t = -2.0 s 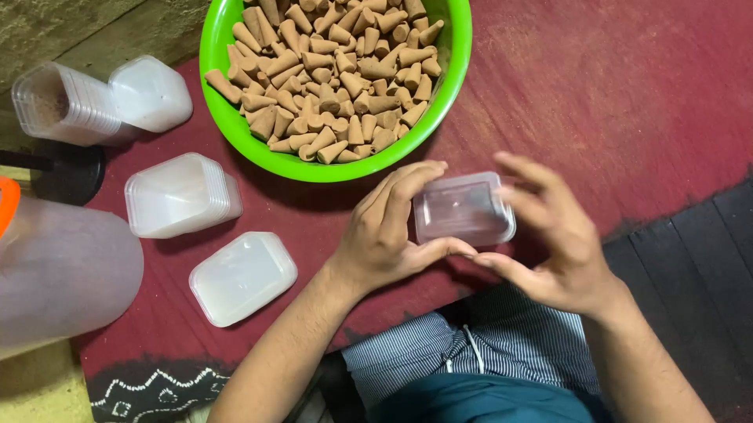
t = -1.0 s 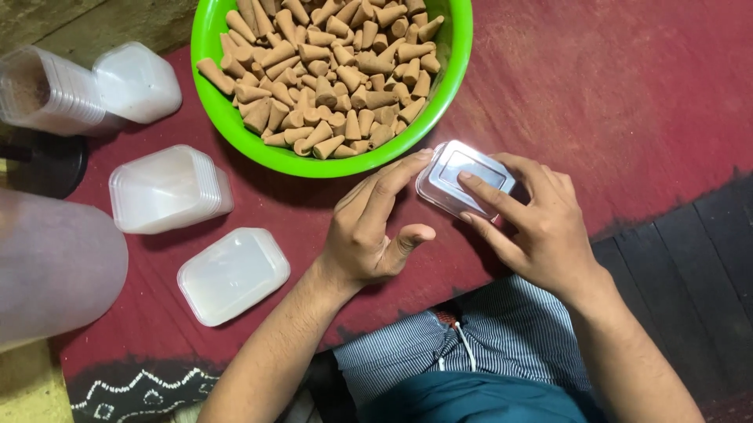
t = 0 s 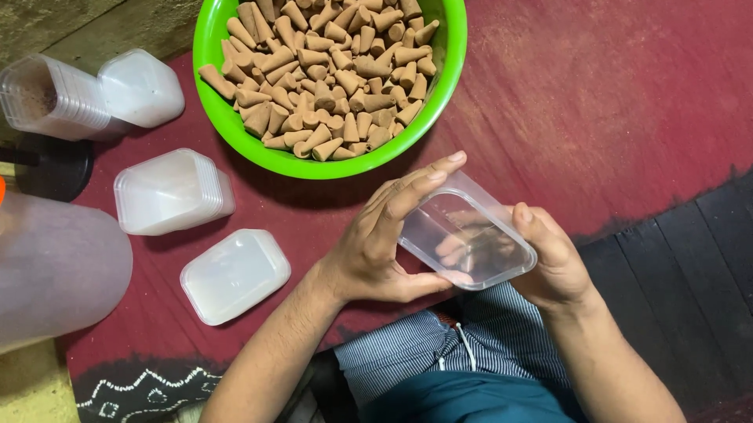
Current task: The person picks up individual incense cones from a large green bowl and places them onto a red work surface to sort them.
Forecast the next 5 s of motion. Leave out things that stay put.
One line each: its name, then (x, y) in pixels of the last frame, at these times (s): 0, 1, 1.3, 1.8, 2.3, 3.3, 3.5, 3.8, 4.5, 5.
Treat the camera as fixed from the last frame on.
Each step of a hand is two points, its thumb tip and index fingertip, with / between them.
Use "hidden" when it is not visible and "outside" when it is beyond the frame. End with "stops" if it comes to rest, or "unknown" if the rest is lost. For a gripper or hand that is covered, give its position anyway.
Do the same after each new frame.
clear rectangular plastic container: (466, 233) (481, 255) (474, 244) (450, 201) (447, 201) (448, 204) (448, 208) (447, 209) (454, 217) (437, 197)
left hand: (468, 273)/(441, 179) (472, 292)/(444, 202) (462, 283)/(441, 194) (428, 253)/(442, 206) (444, 241)/(449, 210) (433, 227)/(450, 206) (438, 221)/(454, 211) (439, 222)/(455, 212) (453, 232)/(452, 211) (422, 241)/(433, 204)
right hand: (514, 209)/(451, 219) (573, 241)/(530, 208) (515, 292)/(509, 243) (461, 334)/(449, 239) (451, 338)/(421, 242) (466, 273)/(440, 241) (468, 263)/(438, 230) (472, 251)/(443, 216) (520, 208)/(468, 200) (532, 211)/(502, 181)

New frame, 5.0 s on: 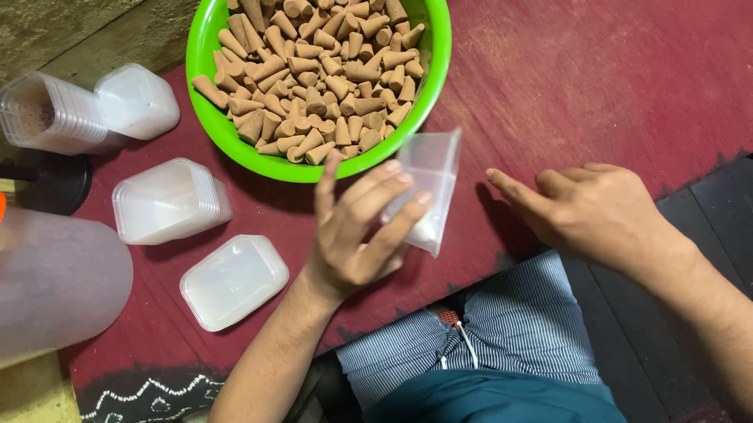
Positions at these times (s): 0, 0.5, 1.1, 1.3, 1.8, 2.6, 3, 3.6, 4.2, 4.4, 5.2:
clear rectangular plastic container: (424, 192) (411, 185) (426, 206) (427, 207) (430, 207) (451, 201) (445, 207) (445, 229) (455, 231) (464, 247) (452, 245)
left hand: (411, 236)/(421, 199) (421, 206)/(394, 192) (434, 237)/(389, 193) (436, 236)/(395, 193) (440, 234)/(420, 197) (439, 249)/(460, 237) (450, 270)/(426, 158) (450, 280)/(440, 179) (412, 262)/(435, 207) (429, 244)/(447, 230) (443, 297)/(428, 176)
right hand: (522, 205)/(491, 176) (505, 178)/(518, 172) (475, 192)/(449, 164) (482, 197)/(450, 178) (451, 246)/(422, 223) (503, 280)/(446, 238) (461, 274)/(424, 252) (508, 310)/(423, 247) (563, 308)/(453, 261) (569, 295)/(452, 244) (479, 262)/(462, 232)

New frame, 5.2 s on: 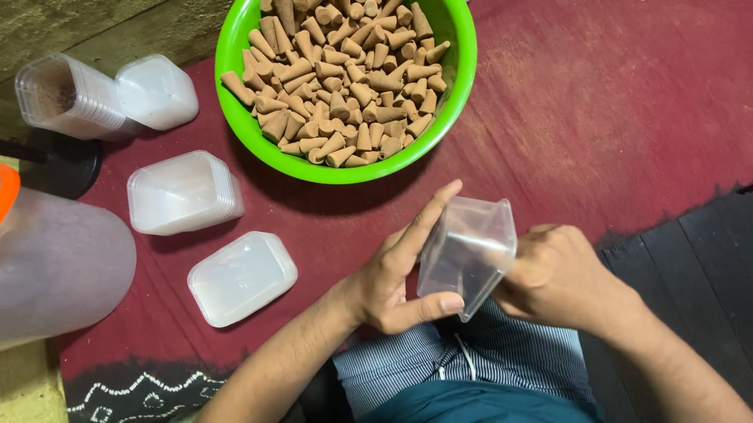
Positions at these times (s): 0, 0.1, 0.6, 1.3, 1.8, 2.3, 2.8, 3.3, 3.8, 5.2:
clear rectangular plastic container: (466, 255) (458, 247) (443, 244) (431, 233) (431, 234) (424, 233) (416, 225) (391, 212) (373, 291) (407, 242)
left hand: (462, 304)/(452, 186) (450, 286)/(443, 174) (421, 257)/(449, 175) (404, 238)/(438, 168) (405, 244)/(438, 171) (399, 243)/(429, 176) (392, 244)/(408, 167) (382, 249)/(359, 165) (391, 330)/(325, 290) (431, 276)/(396, 254)
right hand: (487, 274)/(473, 243) (468, 290)/(431, 246) (438, 382)/(400, 281) (398, 326)/(400, 238) (418, 311)/(419, 208) (428, 317)/(416, 250) outside/(399, 312) (486, 253)/(487, 252) (435, 325)/(472, 266) (431, 271)/(426, 232)

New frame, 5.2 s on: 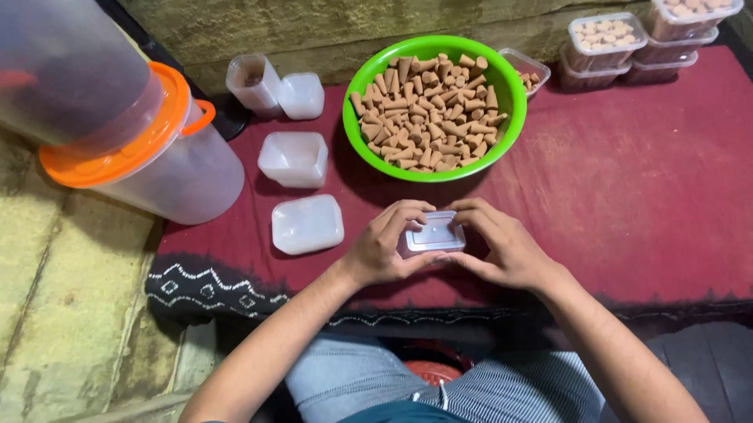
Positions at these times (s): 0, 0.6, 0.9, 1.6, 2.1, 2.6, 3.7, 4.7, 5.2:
clear rectangular plastic container: (434, 233) (450, 233) (448, 226) (460, 231) (468, 228) stops
left hand: (443, 255)/(424, 227) (446, 246)/(445, 204) (422, 210)/(437, 195) (456, 251)/(436, 192) (458, 250)/(446, 183) (455, 254)/(452, 197) (434, 155)/(437, 146) (442, 137)/(435, 133) (511, 156)/(519, 128)
right hand: (444, 255)/(450, 223) (454, 211)/(450, 206) (455, 197)/(454, 213) (478, 192)/(459, 201) (469, 201)/(462, 205) (468, 198)/(459, 195) (493, 164)/(500, 167) (512, 146)/(514, 150) (503, 164)/(515, 149)

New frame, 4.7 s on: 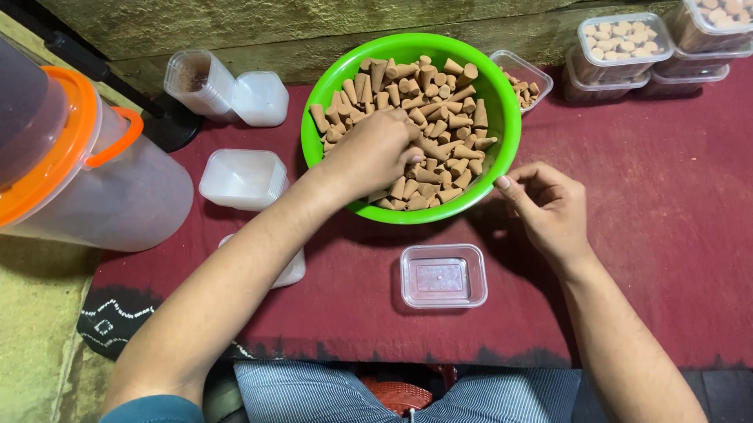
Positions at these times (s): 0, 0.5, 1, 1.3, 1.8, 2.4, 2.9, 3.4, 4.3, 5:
clear rectangular plastic container: (442, 276) (442, 276) (452, 276) (405, 282) (344, 269) stops
brown incense cone: hidden (493, 198) hidden hidden hidden hidden hidden hidden (459, 260) (461, 262)
left hand: (418, 158)/(411, 153) (494, 201)/(505, 168) (460, 316)/(482, 249) (404, 315)/(433, 253) (378, 315)/(381, 236) (486, 228)/(491, 225) (419, 158)/(420, 159) (460, 211)/(465, 204) (445, 272)/(445, 250) (393, 135)/(407, 140)
right hand: (499, 177)/(501, 181) (485, 205)/(500, 189) (528, 173)/(531, 160) (518, 175)/(524, 164) (524, 185)/(525, 165) (528, 175)/(534, 156) (526, 184)/(530, 166) (493, 224)/(495, 216) (459, 275)/(456, 253) (475, 228)/(472, 217)

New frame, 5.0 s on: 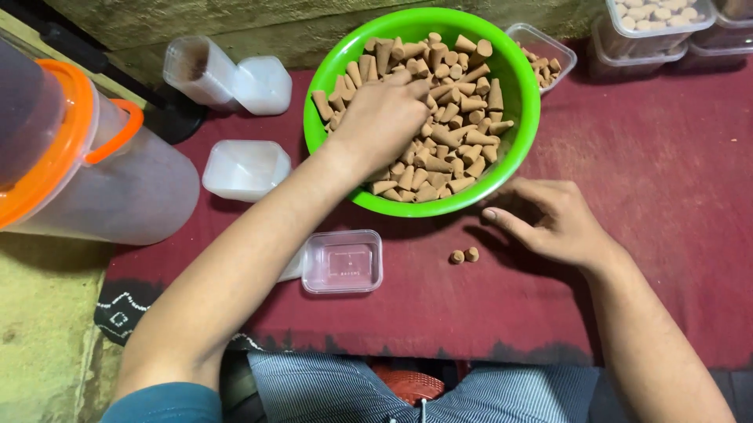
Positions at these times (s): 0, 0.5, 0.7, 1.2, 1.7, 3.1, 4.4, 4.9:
brown incense cone: hidden hidden hidden hidden (516, 206) (468, 236) (471, 239) hidden
left hand: (399, 118)/(414, 123) (412, 117)/(426, 106) (401, 112)/(431, 101) (436, 128)/(443, 119) (488, 214)/(501, 198) (437, 247)/(456, 226) (396, 122)/(393, 111) (484, 216)/(486, 184)
right hand: (486, 216)/(483, 204) (487, 214)/(482, 194) (488, 213)/(484, 192) (510, 191)/(512, 178) (503, 220)/(511, 201) (473, 244)/(468, 231) (494, 214)/(480, 201) (483, 231)/(499, 202)

